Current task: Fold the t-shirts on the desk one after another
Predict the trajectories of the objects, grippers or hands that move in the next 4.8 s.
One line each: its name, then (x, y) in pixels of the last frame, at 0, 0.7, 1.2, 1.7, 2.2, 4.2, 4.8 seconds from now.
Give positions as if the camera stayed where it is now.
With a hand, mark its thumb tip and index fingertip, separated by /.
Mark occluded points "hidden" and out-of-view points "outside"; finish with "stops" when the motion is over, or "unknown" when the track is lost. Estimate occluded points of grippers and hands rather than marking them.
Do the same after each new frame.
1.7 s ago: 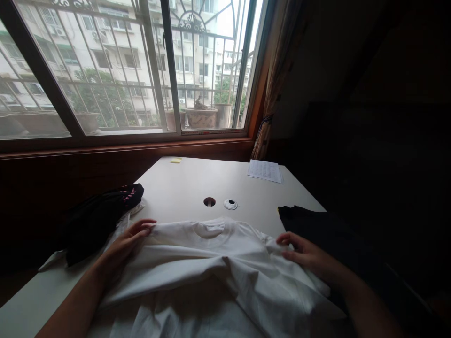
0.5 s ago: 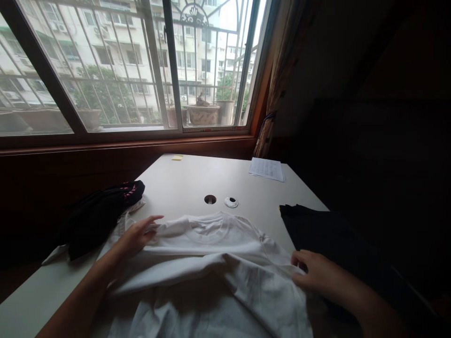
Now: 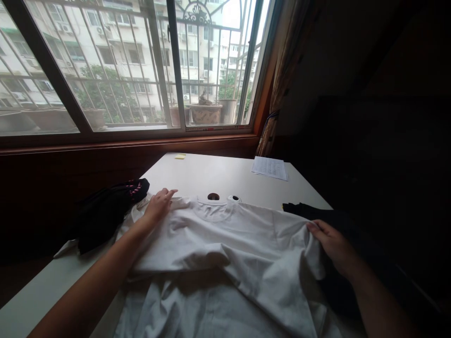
white t-shirt: (220, 263) (223, 258) (221, 261) (221, 267) (223, 263) (225, 254) (225, 256)
left hand: (170, 199)/(178, 191) (190, 210)/(196, 210) (166, 307)/(178, 301) unknown
right hand: (307, 223)/(304, 231) (283, 214)/(278, 210) (278, 301)/(266, 290) (290, 333)/(282, 331) (253, 229)/(249, 220) (329, 223)/(326, 220) (259, 214)/(260, 204)

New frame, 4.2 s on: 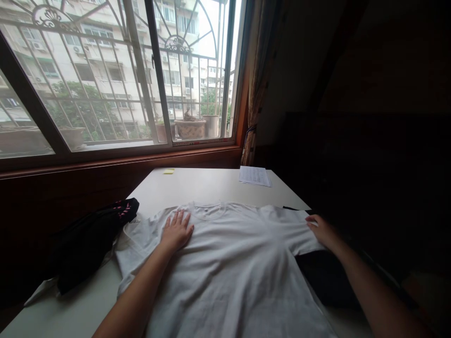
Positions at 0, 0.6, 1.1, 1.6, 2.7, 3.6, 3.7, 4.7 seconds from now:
white t-shirt: (222, 268) (222, 269) (213, 268) (215, 272) (215, 274) (215, 273) (215, 273) (213, 264)
left hand: (192, 226)/(190, 215) (200, 226)/(199, 215) (148, 255)/(151, 241) (147, 262)/(147, 257) (151, 242)/(154, 233) (173, 226)/(171, 215) (172, 226)/(170, 215) (189, 216)/(186, 207)
right hand: (308, 222)/(306, 220) (249, 222)/(249, 212) (239, 230)/(239, 218) stops

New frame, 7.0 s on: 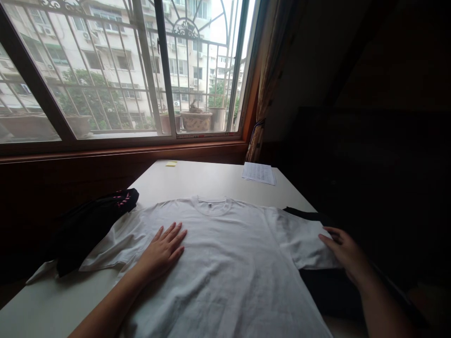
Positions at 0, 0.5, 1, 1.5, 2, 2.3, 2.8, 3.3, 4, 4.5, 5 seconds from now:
white t-shirt: (215, 265) (213, 265) (211, 264) (209, 264) (207, 264) (206, 264) (206, 270) (207, 272) (210, 273) (212, 271) (207, 275)
right hand: (320, 234)/(323, 229) (272, 246)/(263, 237) (257, 244)/(257, 228) (253, 234)/(258, 221) (245, 214)/(253, 205) (233, 227)/(238, 214) (237, 231)/(242, 217) (241, 234)/(246, 220) (242, 234)/(245, 221) (242, 233)/(245, 221) (180, 215)/(181, 204)

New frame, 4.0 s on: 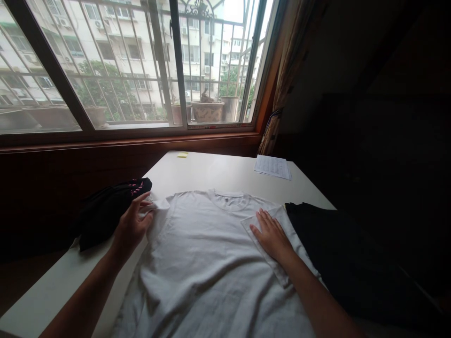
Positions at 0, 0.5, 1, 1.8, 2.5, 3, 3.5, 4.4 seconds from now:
left hand: (154, 214)/(151, 195) (161, 255)/(175, 241) (149, 248)/(150, 249) (145, 248)/(149, 250) (163, 252)/(169, 234) (200, 212)/(193, 199) (198, 206)/(191, 194) (199, 201)/(202, 192)
right hand: (253, 227)/(257, 214) (253, 226)/(257, 214) (192, 205)/(194, 194) (181, 200)/(175, 194) (212, 250)/(207, 228) (214, 250)/(212, 229) (253, 219)/(254, 208) (246, 208)/(249, 198)

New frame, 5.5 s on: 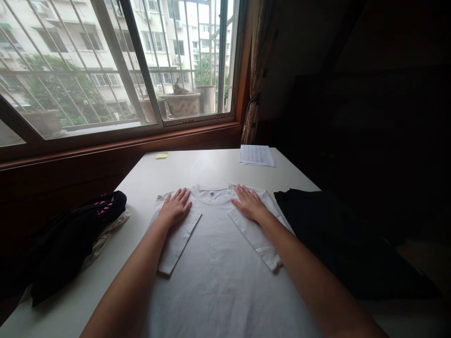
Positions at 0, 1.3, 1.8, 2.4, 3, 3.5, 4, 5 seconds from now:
white t-shirt: (220, 259) (221, 256) (220, 253) (221, 256) (215, 261) stops
right hand: (233, 200)/(235, 188) (252, 220)/(255, 205) (248, 197)/(255, 189) (252, 232)/(253, 211) (251, 232)/(251, 211) (244, 219)/(245, 202) (237, 217)/(235, 204) (167, 282)/(161, 254)

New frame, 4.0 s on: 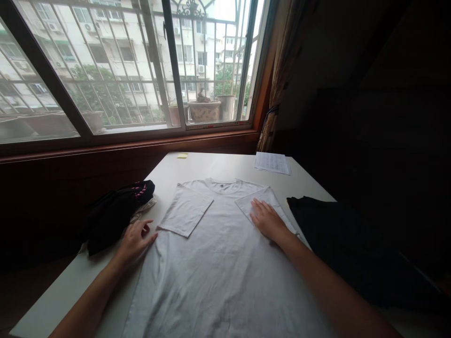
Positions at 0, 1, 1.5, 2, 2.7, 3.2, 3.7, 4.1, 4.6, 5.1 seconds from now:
white t-shirt: (224, 253) (224, 250) (224, 250) (224, 249) (225, 246) (223, 244) (223, 241) stops
left hand: (158, 232)/(154, 223) (152, 229)/(151, 229) (166, 239)/(172, 224) (179, 241)/(186, 226) (206, 211)/(203, 199) (204, 205)/(201, 195) (202, 199)/(200, 190) (202, 198)/(201, 189) unknown
right hand: (249, 215)/(248, 203) (188, 255)/(183, 233) (222, 250)/(217, 227) (257, 232)/(256, 215) (256, 232)/(253, 217) (252, 224)/(249, 210) (247, 215)/(245, 203) (246, 212)/(244, 201) (246, 211)/(244, 200) unknown

